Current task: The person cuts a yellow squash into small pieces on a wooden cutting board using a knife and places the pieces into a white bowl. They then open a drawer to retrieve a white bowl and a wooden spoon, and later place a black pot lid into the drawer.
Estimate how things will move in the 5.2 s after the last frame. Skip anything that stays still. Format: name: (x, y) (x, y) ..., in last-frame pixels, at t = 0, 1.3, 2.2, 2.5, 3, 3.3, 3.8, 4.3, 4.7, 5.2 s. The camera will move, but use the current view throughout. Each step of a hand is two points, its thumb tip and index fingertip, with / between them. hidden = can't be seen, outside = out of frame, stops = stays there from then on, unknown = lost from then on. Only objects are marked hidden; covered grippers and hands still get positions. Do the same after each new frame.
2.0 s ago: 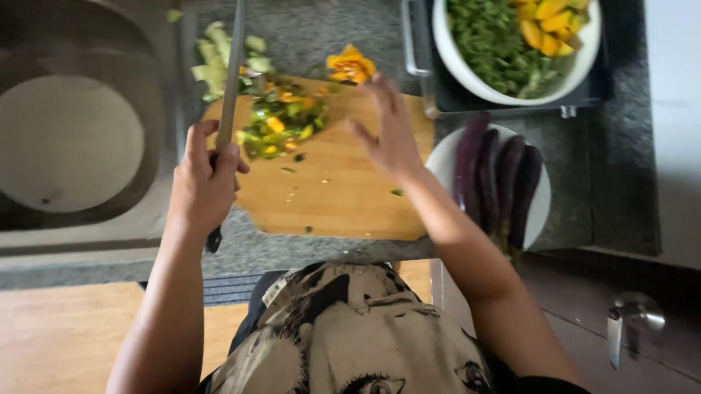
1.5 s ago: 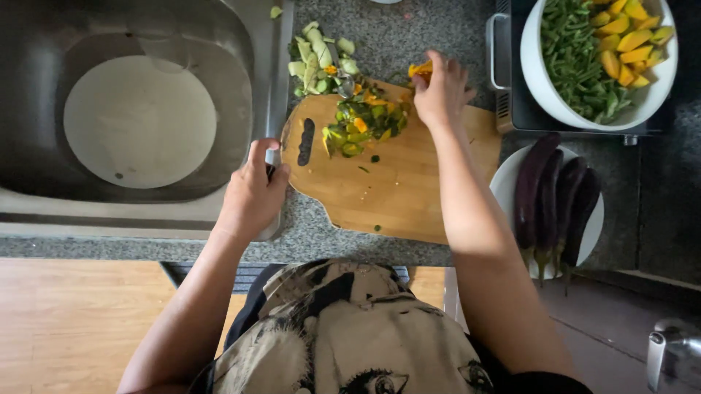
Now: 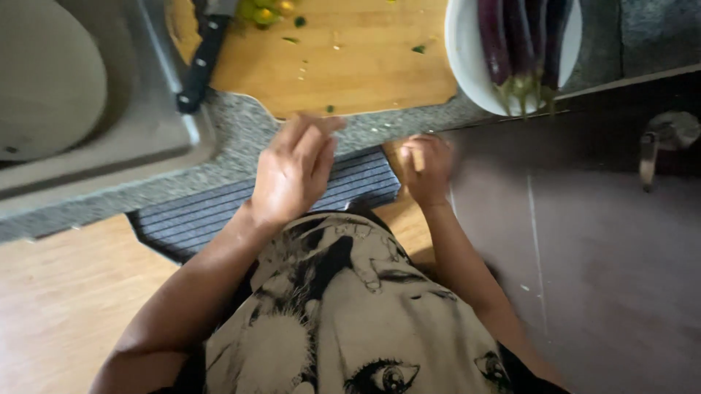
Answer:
white drawer with wooden front: (400, 140) (441, 109) (443, 106) (438, 107) (455, 102) (445, 92) (401, 129) (401, 172) stops
deep white dish: hidden (451, 82) (451, 82) (451, 82) (451, 82) (451, 82) (451, 82) (414, 116) (410, 126) (407, 131)
large white plate: hidden (525, 68) (525, 68) (525, 68) (525, 68) (525, 68) (525, 68) (463, 99) (481, 104) (475, 117)
left hand: (339, 138)/(343, 130) (381, 172)/(388, 151) (394, 179)/(395, 171) (402, 172)/(405, 153) (439, 136)/(445, 121) (440, 143)/(431, 125) (452, 154)/(437, 145) (431, 156)/(420, 144) (430, 161)/(407, 119) (411, 156)/(402, 117)
right hand: (402, 148)/(405, 146) (437, 180)/(431, 166) (452, 183)/(453, 149) (438, 169)/(449, 138) (445, 137)/(460, 121) (451, 118)/(454, 125) (457, 103)/(463, 93) (456, 114)/(464, 114) (457, 130)/(445, 133) (441, 155)/(432, 134)

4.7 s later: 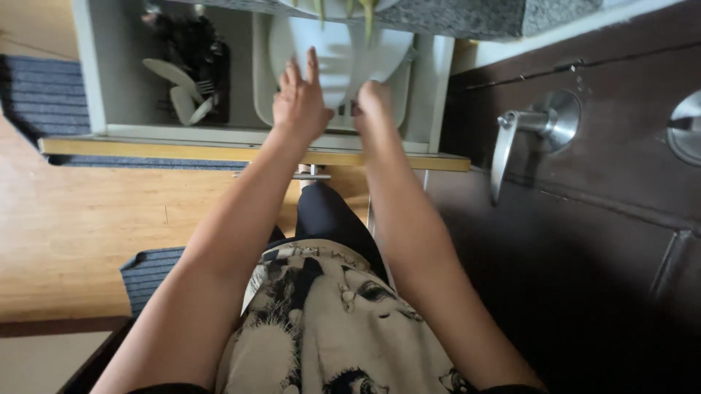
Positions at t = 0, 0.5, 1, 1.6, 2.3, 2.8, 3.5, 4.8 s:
deep white dish: (312, 60) (308, 65) (301, 70) (311, 74) (308, 75) (305, 74) (308, 71) (311, 60)
large white plate: (372, 53) (346, 66) (341, 71) (346, 69) (342, 66) (337, 65) (339, 66) (342, 60)
left hand: (327, 112)/(307, 48) (309, 99)/(301, 43) (316, 102)/(299, 53) (329, 108)/(304, 55) (331, 107)/(306, 62) (327, 105)/(302, 59) (328, 105)/(303, 55) (328, 87)/(303, 45)
right hand: (373, 84)/(361, 83) (337, 108)/(336, 79) (383, 88)/(385, 72) (363, 80)/(364, 83) (366, 79)/(382, 92) (364, 79)/(363, 76) (381, 57)/(376, 54) (410, 84)/(405, 90)

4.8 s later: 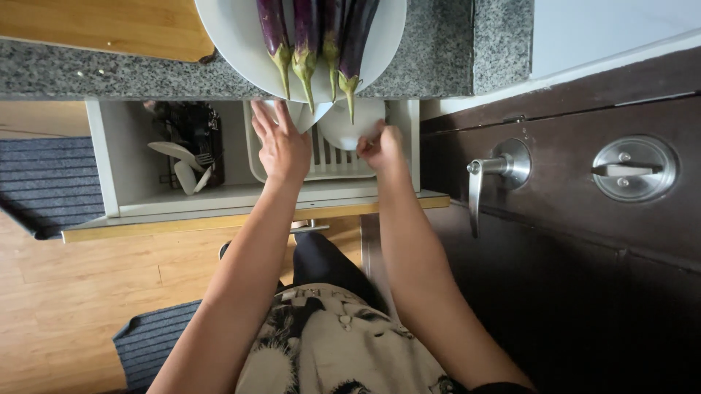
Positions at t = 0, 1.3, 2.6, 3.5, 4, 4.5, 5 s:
small white bowl: (353, 123) (401, 142) (399, 143) (390, 160) (363, 165) (334, 164) (298, 120)
deep white dish: (285, 113) (300, 133) (301, 133) (266, 121) (266, 121) (266, 121) hidden
large white plate: (311, 114) (342, 124) (350, 122) (328, 104) stops
left hand: (304, 135)/(276, 101) (330, 144)/(365, 116) (355, 156)/(366, 119) (244, 227)/(235, 209) (239, 210)/(233, 193) (244, 215)/(238, 195) (247, 216)/(242, 196)
right hand: (382, 122)/(378, 127) (431, 154)/(428, 159) (426, 163)/(417, 166) (433, 185)/(427, 192) (404, 199)/(393, 194) (376, 190)/(366, 187) (337, 120)/(334, 125)

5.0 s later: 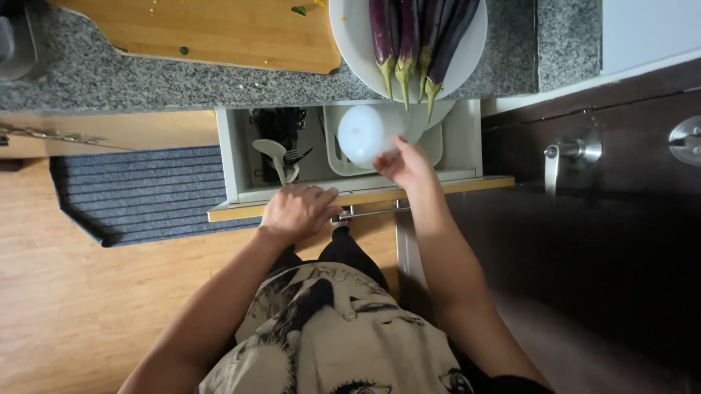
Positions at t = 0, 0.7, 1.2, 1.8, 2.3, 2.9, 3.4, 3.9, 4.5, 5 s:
white drawer with wooden front: (353, 155) (360, 143) (362, 142) (367, 140) (317, 145) (308, 154) stops
small white bowl: (368, 136) (356, 138) (352, 143) stops
left hand: (339, 208)/(334, 193) (343, 200)/(337, 186) (345, 184)/(341, 172) (291, 168)/(298, 158) (262, 157)/(279, 139) (177, 146)/(184, 138) outside unknown
right hand: (400, 135)/(395, 140) (372, 132)/(377, 137) (392, 164)/(392, 152) (356, 171)/(372, 164) (341, 168)/(361, 139) (289, 148)/(293, 129) (159, 126)/(155, 101) outside outside outside

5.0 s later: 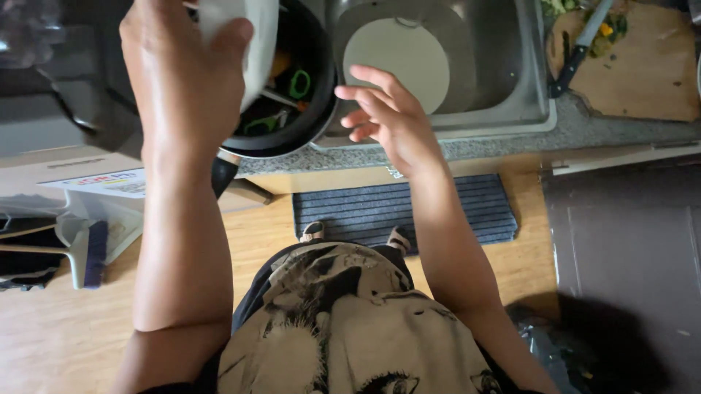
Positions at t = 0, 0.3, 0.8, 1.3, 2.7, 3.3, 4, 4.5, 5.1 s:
white drawer with wooden front: (580, 160) (580, 160) (580, 160) (547, 139) (583, 176) (588, 177) (579, 177) (582, 173) (542, 188)
small white plate: (243, 44) (458, 45) (638, 156) (603, 175) (618, 180) (557, 171) (552, 158) (555, 155) (552, 171)
left hand: (237, 35)/outside (393, 94)/(422, 98) (537, 202)/(552, 211) (536, 205)/(548, 202) (570, 195)/(587, 188) (539, 179)/(565, 192) (585, 187)/(576, 182) (588, 181)/(587, 177) (554, 177)/(557, 184)
right hand: (366, 97)/(356, 70) (475, 137)/(466, 118) (554, 211)/(557, 201) (539, 176)/(551, 164) (577, 222)/(582, 202) (582, 232)/(591, 220) (588, 231)/(598, 220) (610, 221)/(609, 211) (577, 183)/(584, 172)

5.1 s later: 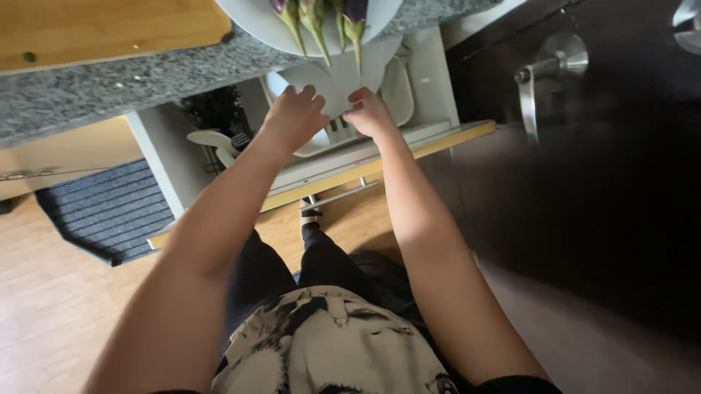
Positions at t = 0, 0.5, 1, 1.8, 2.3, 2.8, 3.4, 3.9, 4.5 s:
white drawer with wooden front: (301, 131) (300, 138) (302, 138) (267, 166) (247, 160) (210, 257) stops
left hand: (309, 116)/(315, 123) (314, 124)/(336, 118) (235, 191)/(226, 191) (153, 215)/(150, 205) (142, 224)/(112, 178) outside outside outside outside
right hand: (343, 116)/(351, 101) (326, 211)/(340, 183) (331, 188)/(361, 190) (302, 147)/(324, 137) (274, 120)/(305, 107) (248, 168)/(254, 157) outside outside outside

